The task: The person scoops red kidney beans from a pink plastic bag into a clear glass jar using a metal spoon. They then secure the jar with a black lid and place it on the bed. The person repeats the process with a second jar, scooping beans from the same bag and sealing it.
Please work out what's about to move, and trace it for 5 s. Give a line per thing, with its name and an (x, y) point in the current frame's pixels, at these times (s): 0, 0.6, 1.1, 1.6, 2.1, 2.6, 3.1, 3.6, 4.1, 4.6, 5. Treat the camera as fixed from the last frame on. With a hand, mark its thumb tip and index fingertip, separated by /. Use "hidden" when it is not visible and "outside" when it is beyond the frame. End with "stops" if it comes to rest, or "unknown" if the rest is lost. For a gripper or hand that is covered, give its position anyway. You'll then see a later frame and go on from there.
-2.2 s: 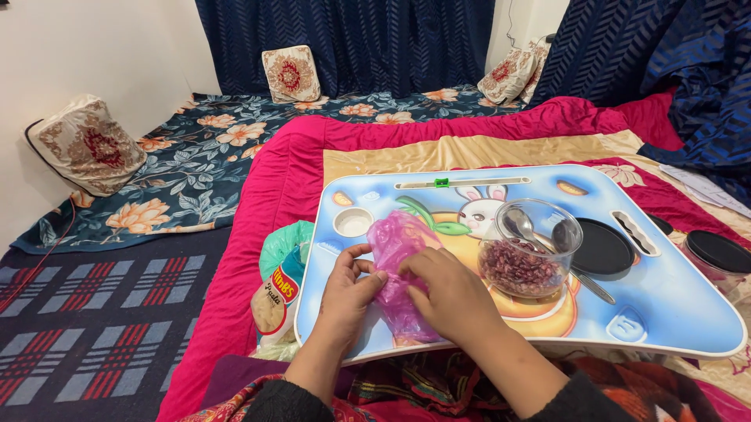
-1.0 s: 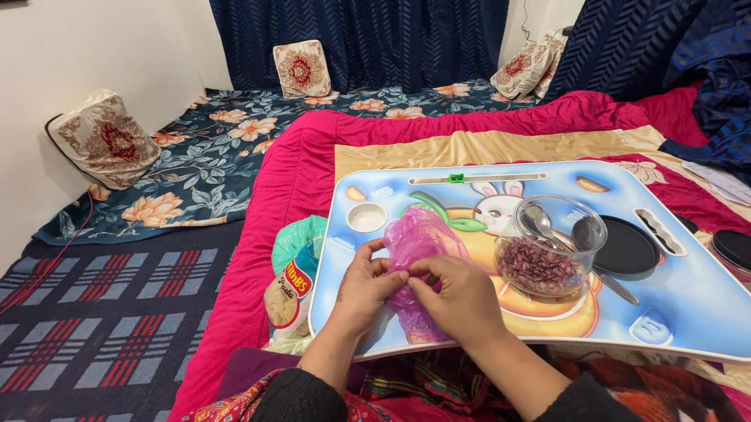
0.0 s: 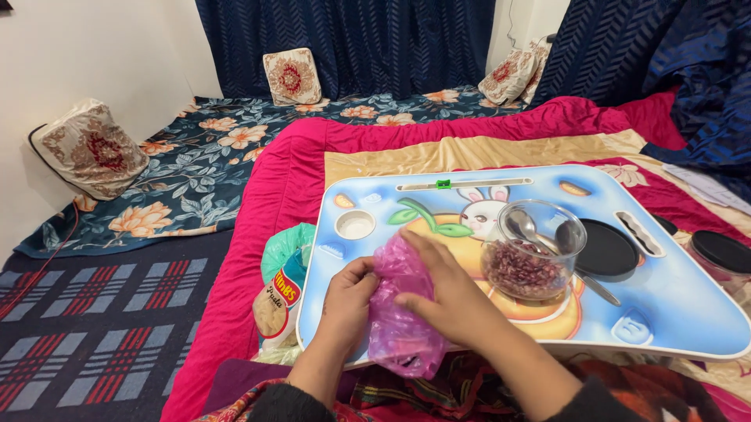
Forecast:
pink plastic bag: (405, 305) (414, 290) (387, 281) (410, 252) (420, 258) (428, 256) (422, 251) (421, 260) (420, 260) (424, 262) (425, 249)
left hand: (378, 277)/(389, 267) (369, 263)/(373, 268) (375, 274)/(361, 262) (403, 291)/(388, 268) (418, 313)/(420, 278) (422, 314)/(413, 278) (420, 314)/(405, 276) (424, 311)/(404, 273) (420, 311)/(401, 274) (397, 299)/(397, 292) (404, 280)/(397, 250)
right hand: (399, 299)/(404, 232) (432, 252)/(429, 249) (406, 289)/(404, 278) (415, 278)/(408, 273) (459, 256)/(447, 253) (428, 295)/(420, 287) (416, 300)/(409, 290) (439, 308)/(435, 303) (539, 234)/(520, 228) (397, 356)/(391, 242) (431, 273)/(408, 245)

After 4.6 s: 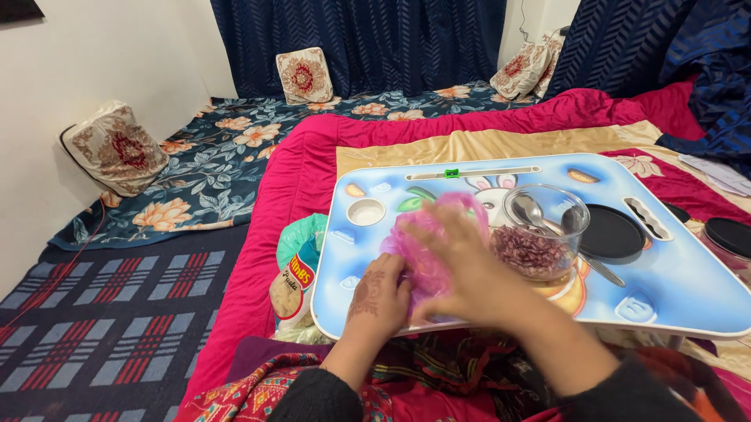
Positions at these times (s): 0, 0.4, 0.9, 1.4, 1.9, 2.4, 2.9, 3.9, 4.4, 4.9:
pink plastic bag: (432, 244) (432, 230) (700, 202) outside outside outside hidden hidden hidden hidden
clear jar full of kidney beans: hidden hidden outside outside outside outside (559, 329) (379, 263) (380, 260) (384, 257)
round black jar lid: hidden hidden outside outside outside outside (585, 282) (382, 231) stops
left hand: (406, 283)/(406, 277) (413, 261)/(406, 233) (506, 244)/(497, 201) (539, 253)/(526, 236) (540, 256)/(524, 244) (531, 257)/(539, 226) (592, 389)/(501, 229) (411, 271)/(383, 223) (422, 275)/(388, 228) (421, 275)/(383, 233)
right hand: (407, 330)/(400, 224) (439, 255)/(417, 227) (706, 248)/(715, 199) outside outside outside (558, 350)/(531, 214) (373, 262)/(379, 202) (353, 254)/(374, 210) (374, 262)/(359, 213)

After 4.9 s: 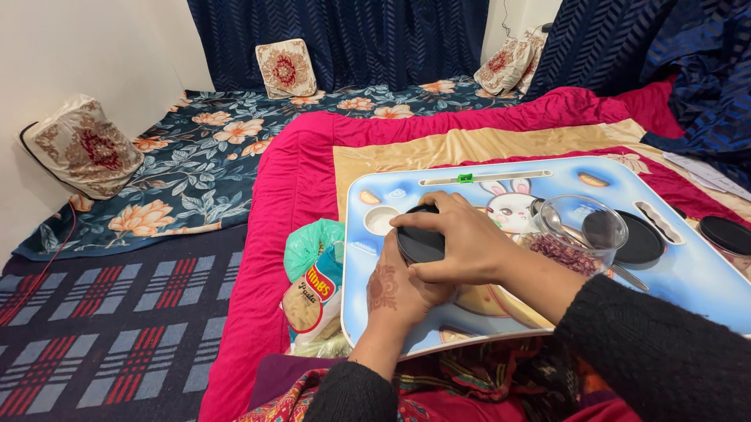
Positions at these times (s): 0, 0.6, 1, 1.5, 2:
clear jar full of kidney beans: (427, 267) (424, 266) (428, 255) (403, 250) (405, 251)
round black jar lid: (424, 236) (421, 233) (421, 216) (497, 280) (495, 291)
left hand: (459, 282)/(415, 239) (466, 280)/(423, 235) (462, 285)/(415, 239) (425, 275)/(377, 224) (427, 278)/(369, 228)
right hand: (412, 271)/(391, 220) (414, 269)/(389, 219) (409, 243)/(387, 196) (472, 308)/(469, 247) (478, 280)/(496, 246)

